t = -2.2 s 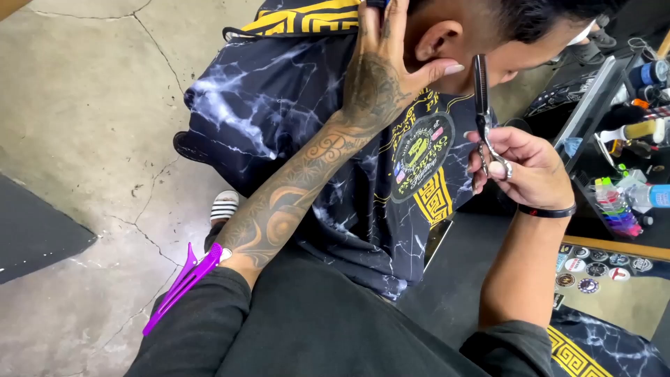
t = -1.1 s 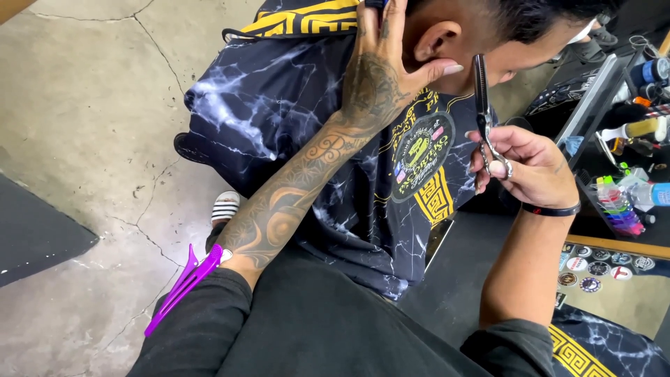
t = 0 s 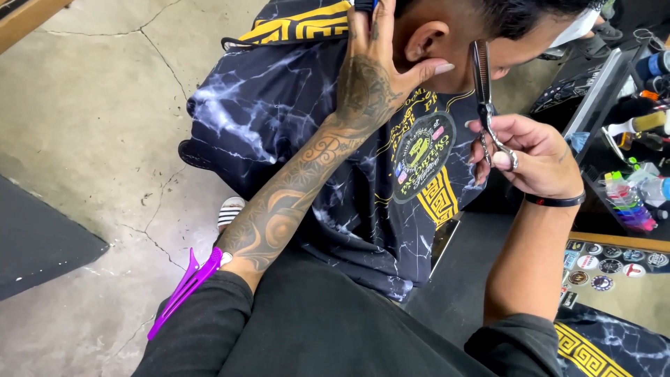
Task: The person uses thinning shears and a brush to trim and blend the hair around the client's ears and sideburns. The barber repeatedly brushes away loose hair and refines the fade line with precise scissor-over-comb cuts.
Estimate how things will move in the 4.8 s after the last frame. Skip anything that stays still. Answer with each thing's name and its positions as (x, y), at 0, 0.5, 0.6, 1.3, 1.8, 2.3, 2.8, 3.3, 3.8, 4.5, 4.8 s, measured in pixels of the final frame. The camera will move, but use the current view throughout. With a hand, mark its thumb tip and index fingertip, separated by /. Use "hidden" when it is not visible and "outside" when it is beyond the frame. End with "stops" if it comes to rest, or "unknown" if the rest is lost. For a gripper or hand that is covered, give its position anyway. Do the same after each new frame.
silver thinning shears: (486, 110) (482, 111) (485, 107) (483, 109) (487, 106) (487, 106) (480, 106) (458, 179) (449, 156) (473, 116) (478, 118)
small blue, white and red striped brush: (365, 5) (367, 4) (366, 5) (366, 3) (366, 2) outside outside (486, 58) outside outside outside
left hand: (450, 68)/outside (450, 69)/outside (450, 69)/outside (449, 68)/outside (450, 68)/outside (454, 66)/outside (454, 66)/outside (457, 91)/(459, 101) outside outside outside
right hand: (497, 161)/(483, 127) (493, 164)/(481, 128) (496, 160)/(483, 124) (492, 161)/(478, 128) (497, 160)/(481, 125) (499, 158)/(477, 124) (488, 154)/(471, 123) (465, 217)/(451, 187) (450, 195)/(444, 167) (475, 165)/(463, 133) (482, 162)/(472, 131)

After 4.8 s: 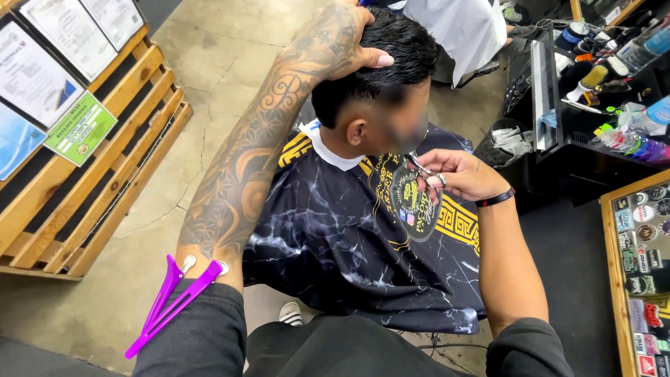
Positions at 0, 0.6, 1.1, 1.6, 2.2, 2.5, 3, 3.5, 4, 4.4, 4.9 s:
silver thinning shears: (411, 158) (411, 154) (409, 150) (417, 151) (439, 206) (456, 205) (470, 206) (478, 210) (424, 166) (417, 155) (416, 155)
small blue, white and red striped brush: (363, 2) hidden hidden hidden (385, 93) (398, 160) (428, 108) (424, 164) (393, 202) (387, 203) (385, 202)
left hand: (389, 61)/(369, 35) (390, 60)/(371, 23) (390, 60)/(368, 36) (391, 61)/(359, 45) (357, 148)/(385, 136) (374, 192)/(387, 178) (431, 144)/(417, 139) (420, 193)/(415, 184) (380, 172)/(390, 149) (376, 171)/(380, 154) (375, 169)/(376, 156)
right hand: (430, 183)/(414, 167) (434, 180)/(416, 165) (434, 176)/(414, 161) (435, 174)/(417, 158) (458, 232)/(441, 215) (472, 234)/(454, 214) (486, 236)/(465, 215) (493, 240)/(474, 219) (448, 194)/(424, 175) (438, 182)/(416, 162) (441, 179)/(419, 163)

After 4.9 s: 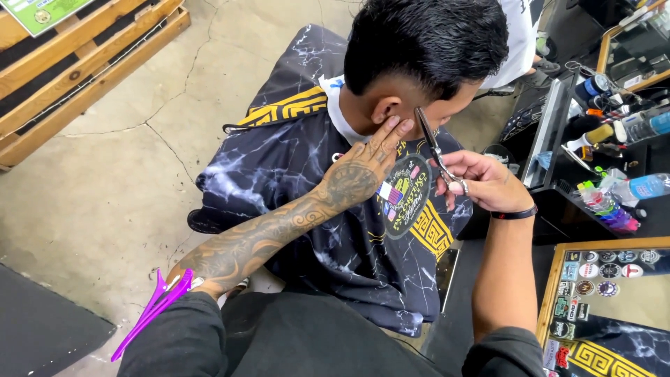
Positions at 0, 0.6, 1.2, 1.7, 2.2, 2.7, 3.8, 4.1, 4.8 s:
silver thinning shears: (437, 154) (436, 153) (437, 149) (440, 143) (439, 145) (438, 145) (457, 202) (456, 209) (438, 165)
small blue, white and red striped brush: (389, 193) (389, 192) (389, 193) (389, 193) (390, 193) (391, 193) (376, 189) (411, 128) (405, 180)
left hand: (391, 154)/(396, 141) (390, 155)/(396, 141) (391, 153)/(395, 141) (390, 154)/(394, 141) (390, 153)/(393, 142) (389, 152)/(392, 142) (356, 198)/(354, 185) (410, 133)/(381, 129) (402, 179)/(393, 161)
right hand: (453, 187)/(436, 163) (453, 188)/(436, 163) (453, 185)/(436, 159) (456, 183)/(439, 155) (457, 183)/(439, 157) (455, 183)/(437, 157) (471, 238)/(453, 209) (463, 245)/(450, 217) (448, 199)/(433, 173)

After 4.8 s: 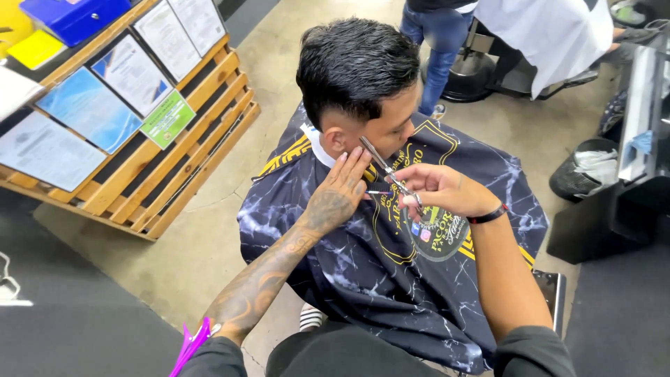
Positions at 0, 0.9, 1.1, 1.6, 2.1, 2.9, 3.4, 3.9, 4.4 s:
silver thinning shears: (389, 172) (397, 166) (396, 166) (398, 168) (384, 191) (236, 273) (230, 275) (239, 272) (253, 264)
small blue, white and red striped brush: (377, 193) (375, 191) (375, 190) (380, 184) (328, 184) (219, 260) (227, 259) (230, 256) (248, 245)
left hand: (373, 192)/(361, 178) (373, 191)/(359, 179) (373, 191)/(359, 179) (380, 188)/(362, 175) (322, 195)/(319, 186) (239, 273)/(252, 258) (235, 278)/(253, 268) (244, 274)/(257, 259) (260, 265)/(270, 255)
right hand: (406, 202)/(390, 181) (414, 185)/(394, 167) (416, 187)/(396, 170) (422, 196)/(399, 176) (391, 222)/(382, 191) (251, 284)/(243, 273) (231, 285)/(223, 276) (240, 273)/(236, 271) (253, 266)/(255, 267)

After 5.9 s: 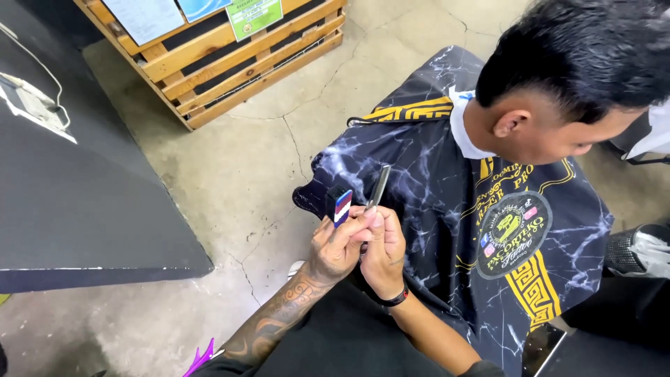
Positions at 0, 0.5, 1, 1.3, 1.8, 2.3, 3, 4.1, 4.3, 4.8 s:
silver thinning shears: (373, 207) (389, 192) (393, 174) (388, 165) (368, 179) (352, 188) (330, 190) (349, 221) (344, 217) (377, 218)
small blue, white and red striped brush: (342, 207) (351, 186) (364, 165) (363, 155) (319, 154) (338, 166) (311, 164) (349, 192) (341, 184) (343, 184)
left hand: (369, 234)/(372, 213) (377, 219)/(388, 202) (378, 197)/(391, 184) (376, 185)/(386, 174) (367, 185)/(357, 174) (350, 191)/(339, 202) (325, 199)/(333, 206) (348, 215)/(359, 220) (343, 202)/(355, 210) (358, 204)/(367, 199)
right hand: (377, 212)/(359, 211) (396, 201)/(374, 203) (407, 181)/(387, 198) (402, 166)/(383, 187) (368, 197)/(365, 169) (352, 220)/(356, 183) (337, 231)/(335, 187) (357, 228)/(342, 239) (368, 232)/(367, 211) (376, 251)/(369, 228)

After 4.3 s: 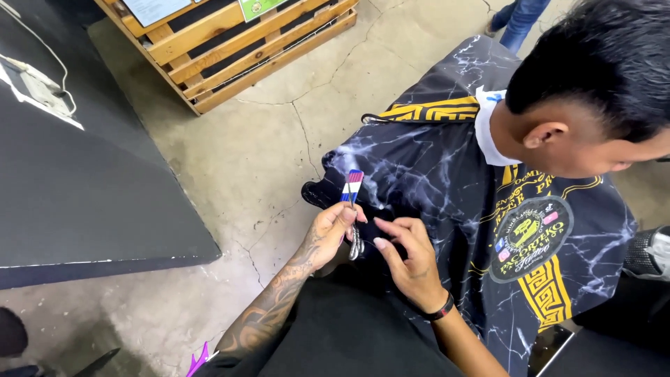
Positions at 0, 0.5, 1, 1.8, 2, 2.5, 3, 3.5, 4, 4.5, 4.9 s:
silver thinning shears: (354, 222) (389, 226) (456, 251) (577, 200) (583, 193) (586, 189) (584, 187) (590, 184) (596, 183) stops
small blue, white and red striped brush: (352, 186) (354, 187) (380, 172) (502, 86) (501, 83) (506, 79) (507, 76) (511, 76) (512, 74) (503, 67) (502, 66)
left hand: (353, 206)/(365, 214) (369, 210)/(379, 203) (375, 201)/(397, 192) (578, 148)/(521, 72) (573, 145)/(524, 68) (577, 147)/(530, 63) (572, 146)/(534, 62) (580, 147)/(536, 60) (581, 148)/(533, 61) (576, 140)/(526, 54) (574, 138)/(527, 53)
right hand: (379, 240)/(378, 219) (387, 261)/(379, 235) (447, 293)/(438, 258) (582, 244)/(571, 213) (586, 236)/(576, 208) (593, 234)/(583, 205) (593, 231)/(583, 202) (599, 228)/(590, 198) (604, 228)/(594, 197) stops

